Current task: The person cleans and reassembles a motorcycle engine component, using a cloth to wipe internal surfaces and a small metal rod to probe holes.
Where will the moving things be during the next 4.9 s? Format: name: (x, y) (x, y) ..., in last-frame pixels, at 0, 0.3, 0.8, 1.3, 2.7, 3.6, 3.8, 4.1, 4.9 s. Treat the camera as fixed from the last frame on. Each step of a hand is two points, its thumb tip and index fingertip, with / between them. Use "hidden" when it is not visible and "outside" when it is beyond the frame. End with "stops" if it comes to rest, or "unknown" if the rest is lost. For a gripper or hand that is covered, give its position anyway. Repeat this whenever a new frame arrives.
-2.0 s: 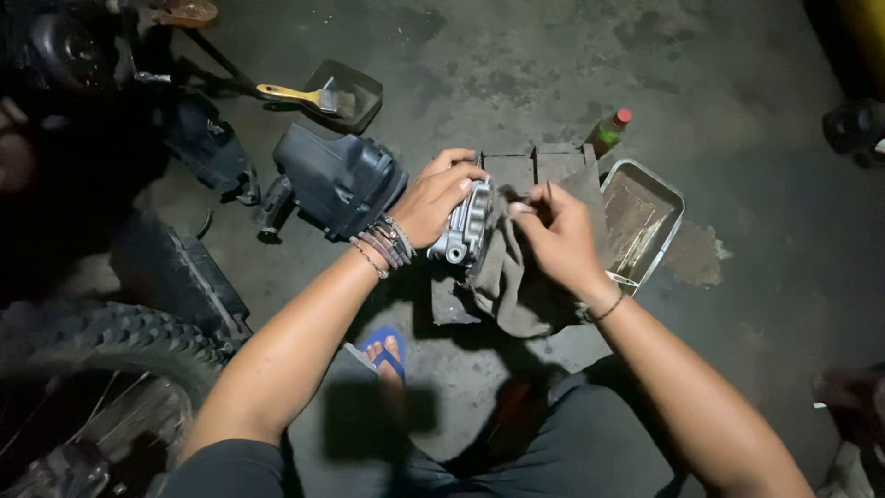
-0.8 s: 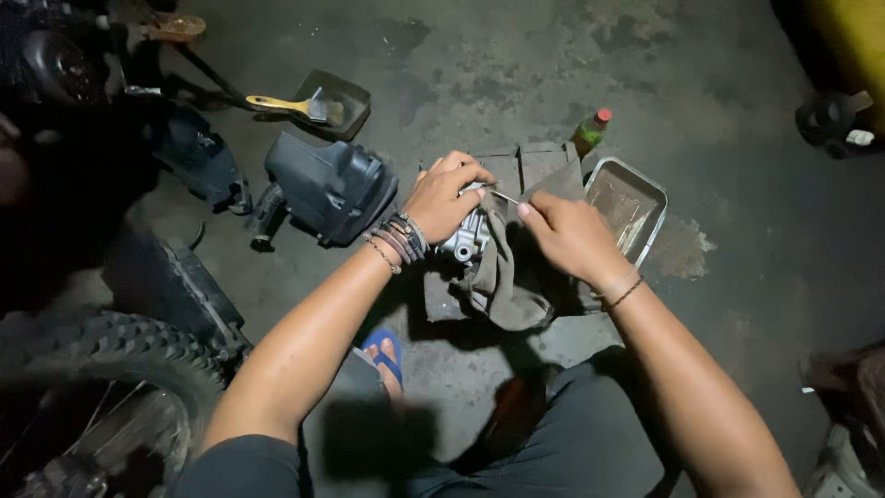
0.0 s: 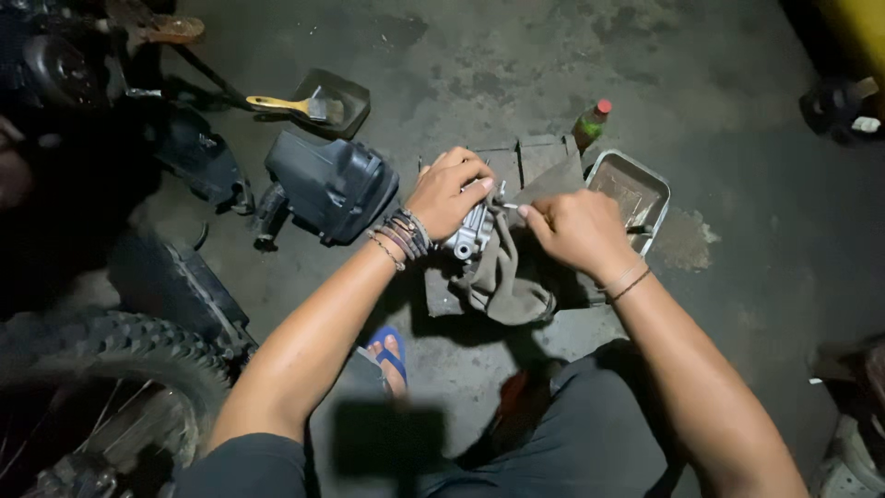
silver engine cylinder head: (466, 225) (459, 220) (462, 221) (456, 214) (458, 209) (427, 211) (429, 208) (425, 213) (430, 216)
grey cloth rag: (506, 274) (503, 266) (507, 268) (507, 264) (508, 272) (492, 255) (496, 258) (493, 265) (504, 285)
thin metal rod tool: (514, 208) (495, 199) (511, 196) (540, 172) (554, 171) (535, 174) (532, 174) (509, 194) (534, 230)
left hand: (490, 180)/(492, 184) (474, 172)/(477, 173) (484, 168)/(481, 179) (462, 161)/(473, 171) (463, 164)/(468, 173) (431, 161)/(441, 166) (429, 166)/(436, 167) (422, 170)/(434, 162) (421, 183)/(421, 158)
right hand: (528, 216)/(547, 228) (515, 210)/(530, 215) (522, 200)/(544, 217) (513, 193)/(512, 193) (523, 202)/(539, 213) (473, 202)/(467, 200) (499, 193)/(496, 194) (493, 203)/(502, 206) (505, 264)/(517, 262)

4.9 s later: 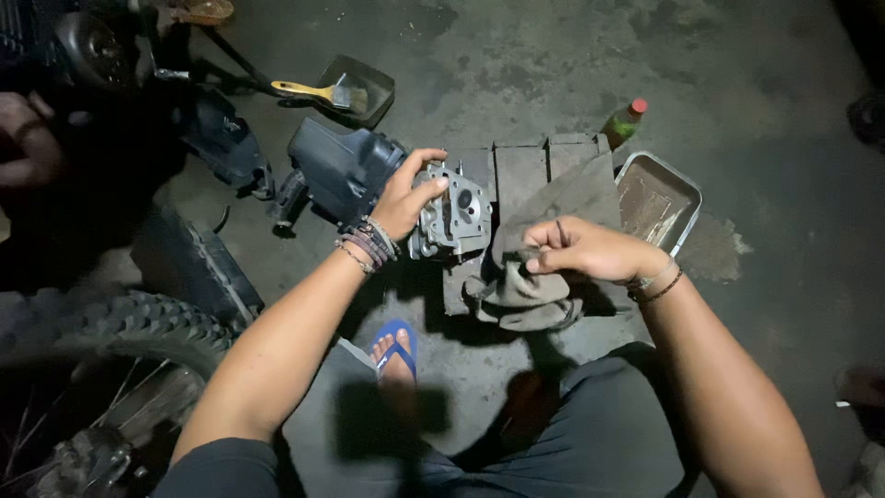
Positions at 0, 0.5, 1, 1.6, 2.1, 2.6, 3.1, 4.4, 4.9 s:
silver engine cylinder head: (452, 212) (452, 212) (452, 209) (443, 215) (436, 222) (433, 223) (442, 233) (459, 242) (457, 244)
grey cloth rag: (526, 288) (499, 290) (491, 290) (517, 276) (496, 299) (496, 285) (507, 285) (511, 298) (509, 294)
thin metal rod tool: (560, 232) (486, 238) (483, 246) (562, 189) (534, 191) (502, 194) (498, 185) hidden hidden
left hand: (445, 178)/(446, 152) (450, 166)/(455, 158) (449, 171)/(454, 158) (427, 175)/(429, 162) (416, 170)/(427, 172) (407, 180)/(419, 178) (421, 191)/(439, 177) (467, 245)/(472, 184) (467, 245)/(470, 188)
right hand: (528, 265)/(541, 264) (472, 247)/(478, 235) (479, 252)/(480, 248) (535, 211)/(533, 208) (482, 249)/(482, 220) (508, 213)/(506, 190) (516, 218)/(501, 199) (493, 230)/(503, 221) (489, 225)/(504, 218)

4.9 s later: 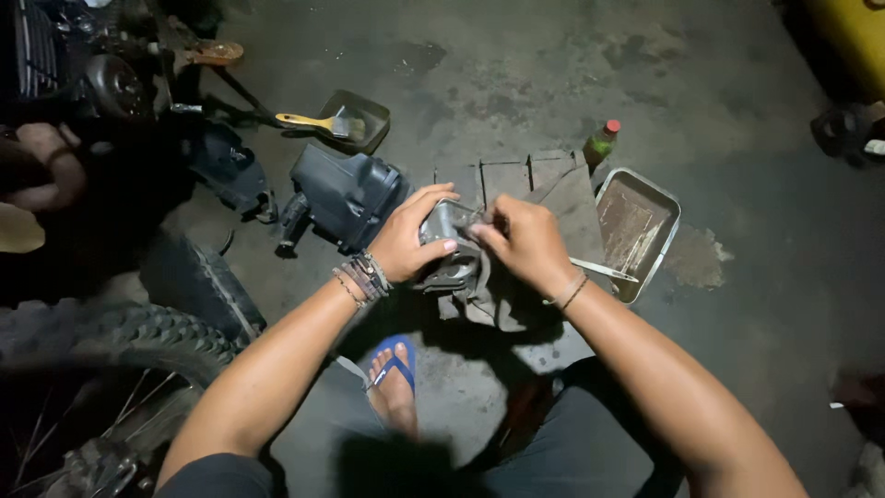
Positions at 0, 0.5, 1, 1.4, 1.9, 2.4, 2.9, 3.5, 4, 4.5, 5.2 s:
grey cloth rag: (498, 293) (505, 292) (498, 294) (492, 292) (503, 290) (511, 276) (505, 281) (502, 285) (501, 289) (509, 287) (510, 287)
thin metal rod tool: hidden (492, 221) (487, 215) (489, 217) (493, 219) (503, 215) (512, 211) (489, 210) (491, 199) (505, 197) (526, 206)
left hand: (457, 246)/(458, 196) (455, 248)/(458, 198) (455, 238)/(453, 193) (454, 231)/(450, 192) (450, 232)/(445, 195) (446, 227)/(443, 193) (450, 230)/(443, 189) (455, 234)/(451, 187) (462, 240)/(457, 190) (468, 248)/(463, 196) (459, 237)/(453, 193)
right hand: (477, 231)/(490, 223) (481, 238)/(489, 229) (477, 233)/(481, 226) (469, 232)/(472, 223) (480, 236)/(487, 228) (504, 186)/(508, 178) (506, 199)/(507, 203) (477, 230)/(485, 226) (473, 229)/(483, 222) (483, 233)/(497, 229) (502, 234)/(512, 231)

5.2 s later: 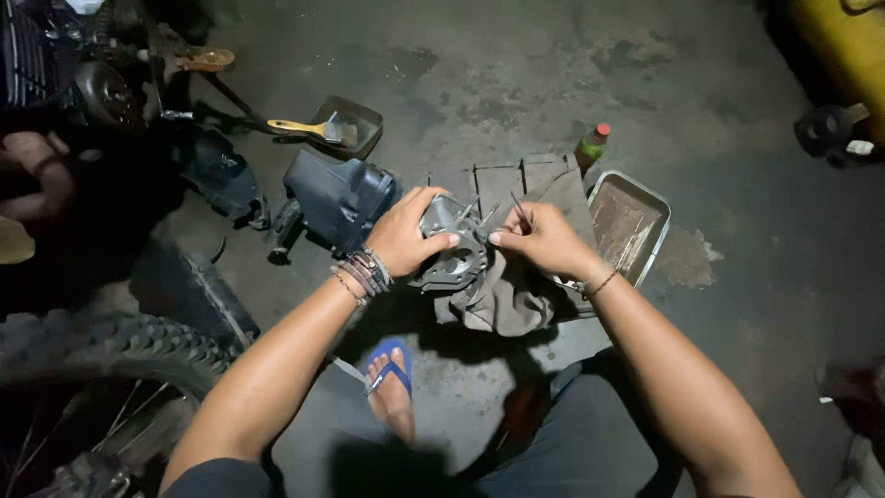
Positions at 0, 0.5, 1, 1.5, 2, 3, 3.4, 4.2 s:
silver engine cylinder head: (449, 245) (443, 244) (443, 242) (440, 240) (444, 244) (444, 246) (442, 249) (416, 238)
thin metal rod tool: (520, 210) (496, 208) (500, 222) (490, 227) (550, 194) (523, 186) (554, 184) (498, 217)
left hand: (455, 242)/(448, 198) (457, 245)/(453, 197) (446, 235)/(444, 193) (440, 235)/(441, 191) (435, 241)/(445, 193) (424, 200)/(445, 198) (425, 204)/(442, 199) (396, 189)/(406, 192)
right hand: (497, 238)/(507, 235) (475, 234)/(486, 228) (479, 242)/(491, 233) (475, 236)/(486, 236) (510, 212)/(512, 211) (528, 188)/(495, 211) (531, 197)/(531, 214) (496, 241)/(507, 236)

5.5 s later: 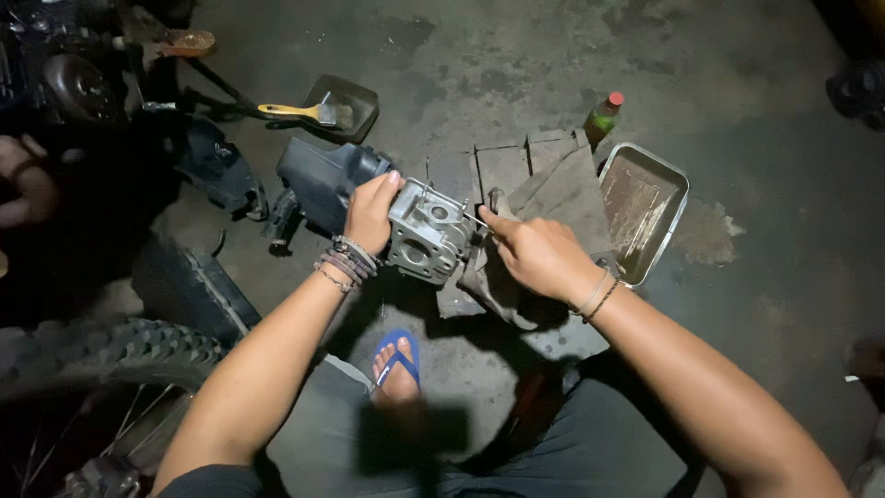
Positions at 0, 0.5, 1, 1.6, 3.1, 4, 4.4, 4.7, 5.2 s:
silver engine cylinder head: (427, 232) (437, 230) (449, 234) stops
thin metal rod tool: (476, 220) (482, 215) (491, 205) (495, 208) stops
left hand: (396, 176)/(407, 191) (399, 181)/(402, 207) (425, 197)/(412, 197) (427, 201)/(417, 201) (422, 202)/(413, 202) (420, 197)/(415, 199) (425, 199)/(416, 198) stops
right hand: (502, 245)/(485, 219) (510, 244)/(493, 214) (509, 222)/(490, 205) (502, 217)/(487, 205) (516, 222)/(498, 200) (526, 221)/(499, 193) (526, 222)/(503, 195) (530, 223)/(507, 197) (537, 221)/(504, 196)

